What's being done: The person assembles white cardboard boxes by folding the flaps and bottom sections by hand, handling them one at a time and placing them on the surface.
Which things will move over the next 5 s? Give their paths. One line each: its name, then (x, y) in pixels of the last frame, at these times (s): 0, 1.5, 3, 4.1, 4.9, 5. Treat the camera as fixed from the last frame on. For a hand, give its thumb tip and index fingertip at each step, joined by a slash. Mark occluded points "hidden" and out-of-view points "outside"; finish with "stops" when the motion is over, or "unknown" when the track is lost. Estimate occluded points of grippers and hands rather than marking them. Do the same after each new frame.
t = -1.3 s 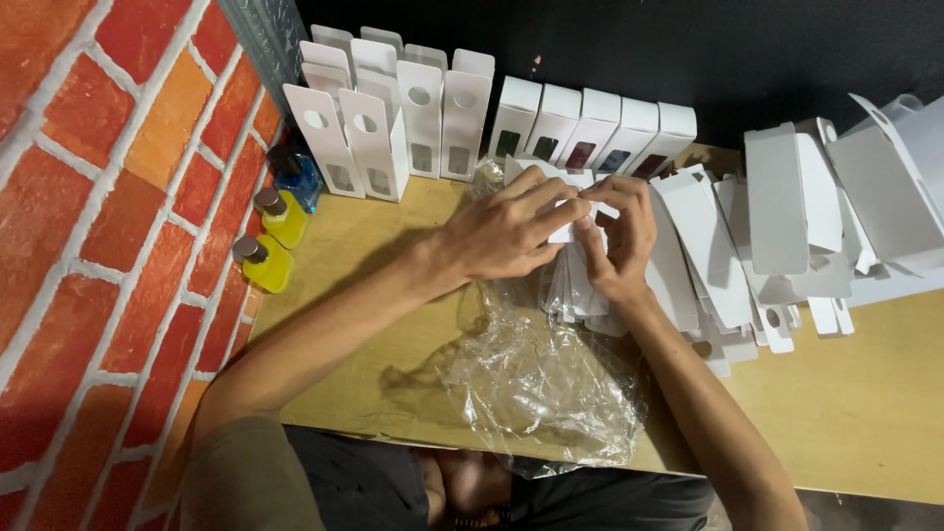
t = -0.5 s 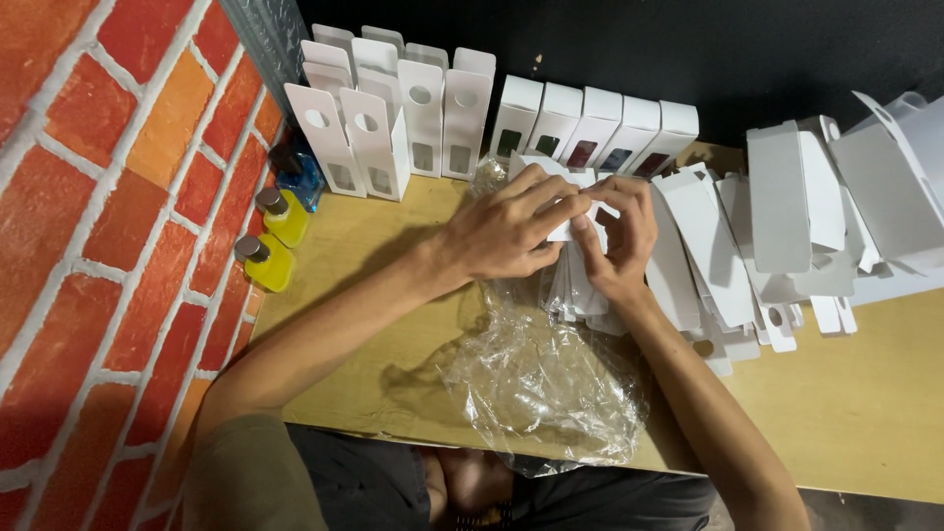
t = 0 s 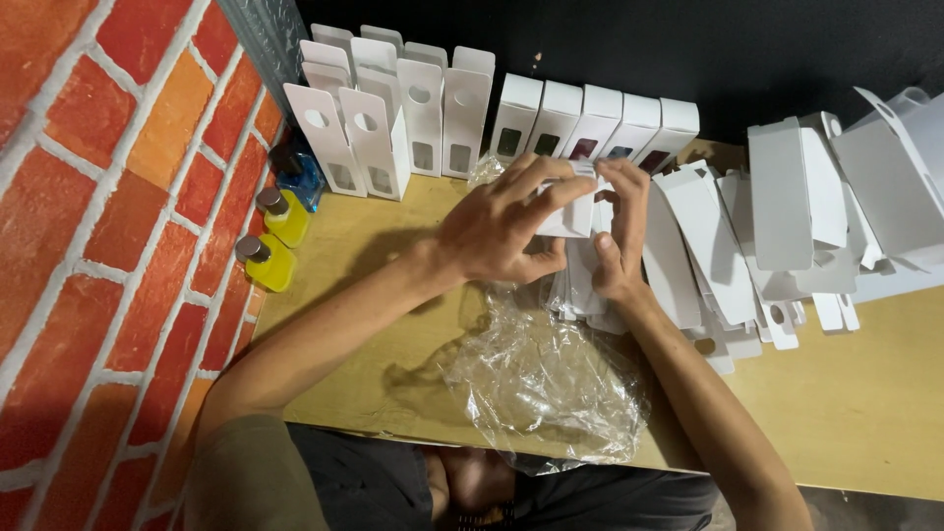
white cardboard box with window: (568, 204) (576, 178) (563, 198) stops
left hand: (563, 232)/(591, 191) (564, 251)/(541, 188) (565, 253)/(557, 215) (524, 264)/(563, 207) (525, 262)/(560, 234) (523, 262)/(560, 237)
right hand: (601, 239)/(597, 162) (549, 227)/(567, 200) (543, 231)/(559, 214) (542, 250)/(547, 202) (546, 243)/(552, 216) (549, 242)/(553, 223)

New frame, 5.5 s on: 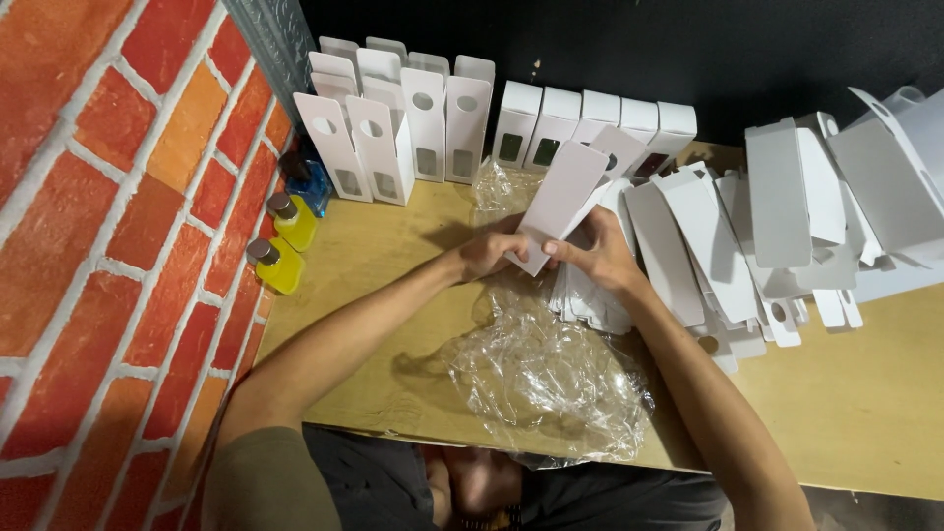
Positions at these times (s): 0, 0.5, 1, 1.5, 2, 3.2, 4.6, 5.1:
white cardboard box with window: (566, 201) (565, 196) (557, 193) (559, 198) (559, 197) (560, 187) (580, 161) (578, 165)
left hand: (526, 265)/(556, 240) (538, 248)/(562, 230) (528, 188)/(571, 210) (517, 190)/(568, 213) (521, 193)/(577, 216) (553, 203)/(556, 171) (554, 216)/(552, 196) (559, 216)/(562, 194)
right hand: (547, 243)/(552, 221) (543, 245)/(551, 210) (544, 236)/(548, 215) (542, 245)/(552, 215) (542, 252)/(556, 215) (547, 218)/(562, 190) (565, 206)/(570, 181) (562, 211)/(568, 184)

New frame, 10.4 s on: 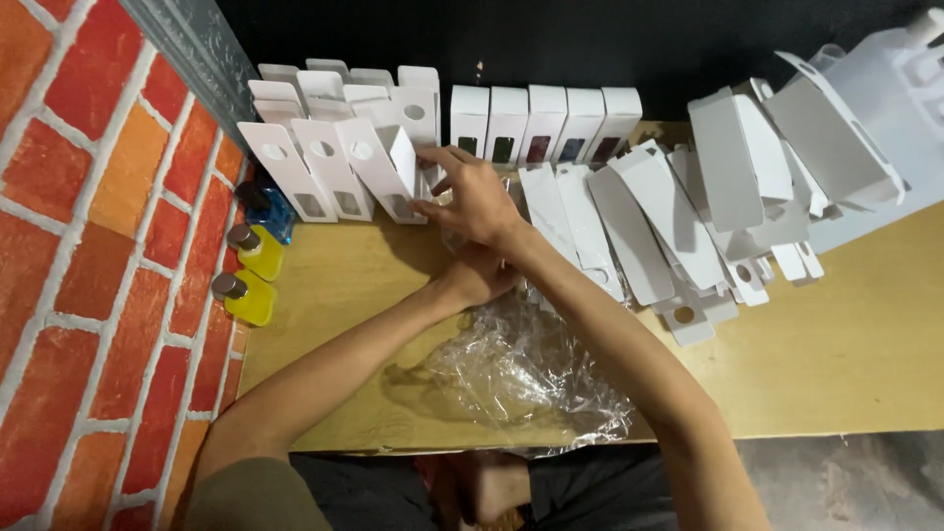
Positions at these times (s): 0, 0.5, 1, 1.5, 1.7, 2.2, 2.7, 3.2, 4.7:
white cardboard box with window: (386, 174) (396, 173) (371, 175) (359, 174) (359, 174) (367, 169) stops
flat white cardboard box blank: (630, 236) (630, 236) (630, 236) (630, 236) (630, 236) (630, 236) (630, 236) (630, 235) (533, 196)
left hand: (524, 268)/(517, 257) (518, 275)/(508, 266) (515, 269)/(510, 257) (515, 267)/(508, 255) (516, 268)/(507, 254) (520, 270)/(507, 255) (520, 277)/(504, 275) (521, 265)/(520, 258) (520, 225)/(522, 218)
right hand: (415, 203)/(419, 157) (417, 215)/(428, 178) (394, 225)/(415, 211) (385, 230)/(412, 214) (384, 229)/(411, 214) (398, 237)/(414, 222) (476, 218)/(480, 205) (580, 193)/(590, 166) (538, 146)/(537, 145)

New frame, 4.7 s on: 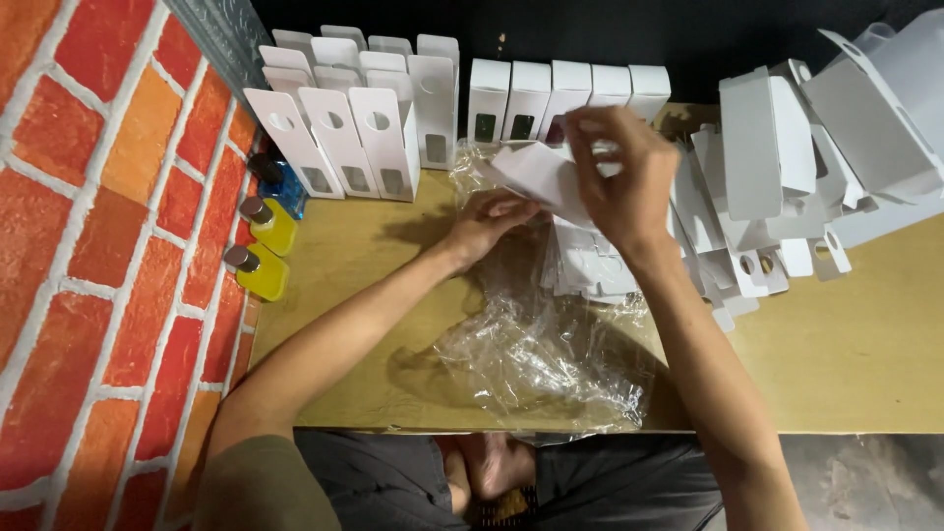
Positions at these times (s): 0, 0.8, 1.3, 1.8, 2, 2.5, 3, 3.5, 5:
flat white cardboard box blank: (558, 180) (538, 165) (518, 187) (519, 199) (517, 199) (516, 180) (518, 180) (507, 187) (496, 234)
left hand: (542, 210)/(544, 203) (499, 167)/(512, 185) (484, 163)/(508, 159) (520, 183)/(522, 195) (529, 177)/(528, 195) (524, 181)/(517, 197) (521, 186)/(517, 195) (512, 180)/(507, 185) (503, 166)/(499, 185)
right hand: (570, 125)/(569, 124) (567, 152)/(547, 167) (523, 198)/(524, 155) (519, 191)/(519, 167) (519, 192)/(519, 168) (526, 185)/(527, 150) (545, 153)/(518, 159) (544, 152)/(516, 165) (518, 168)/(511, 195)

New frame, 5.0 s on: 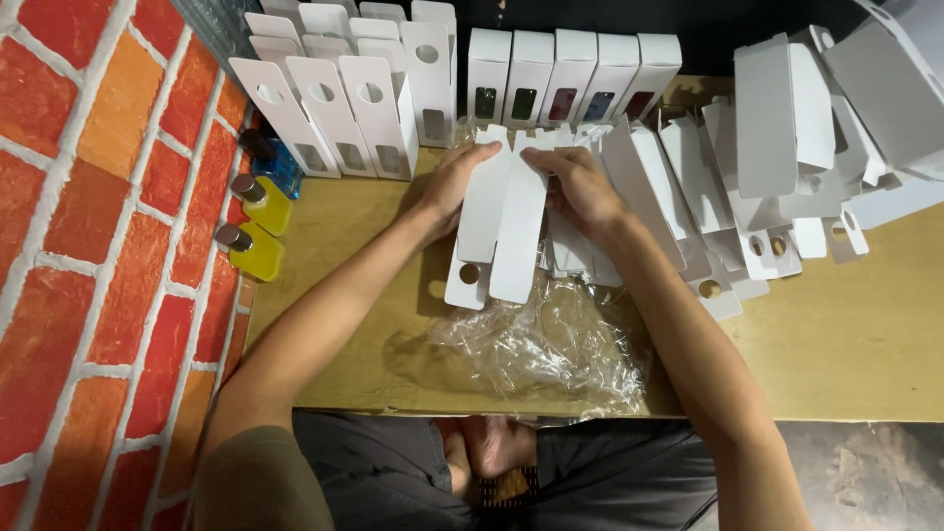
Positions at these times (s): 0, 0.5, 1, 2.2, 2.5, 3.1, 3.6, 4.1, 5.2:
flat white cardboard box blank: (500, 218) (499, 209) (519, 188) (527, 143) (521, 120) (516, 130) (519, 129) (523, 144) (530, 155)
left hand: (507, 147)/(504, 167) (511, 159)/(507, 174) (532, 194)/(525, 192) (516, 193)/(516, 193) (494, 168)/(499, 154) (528, 189)/(523, 127) (512, 163)/(508, 167) (510, 166)/(501, 181) (523, 175)/(508, 194)
right hand: (522, 149)/(515, 177) (528, 139)/(519, 167) (519, 153)/(518, 161) (522, 176)/(525, 157) (553, 156)/(527, 135) (522, 161)/(522, 126) (516, 161)/(527, 125) (520, 156)/(528, 136) (522, 125)/(525, 148)

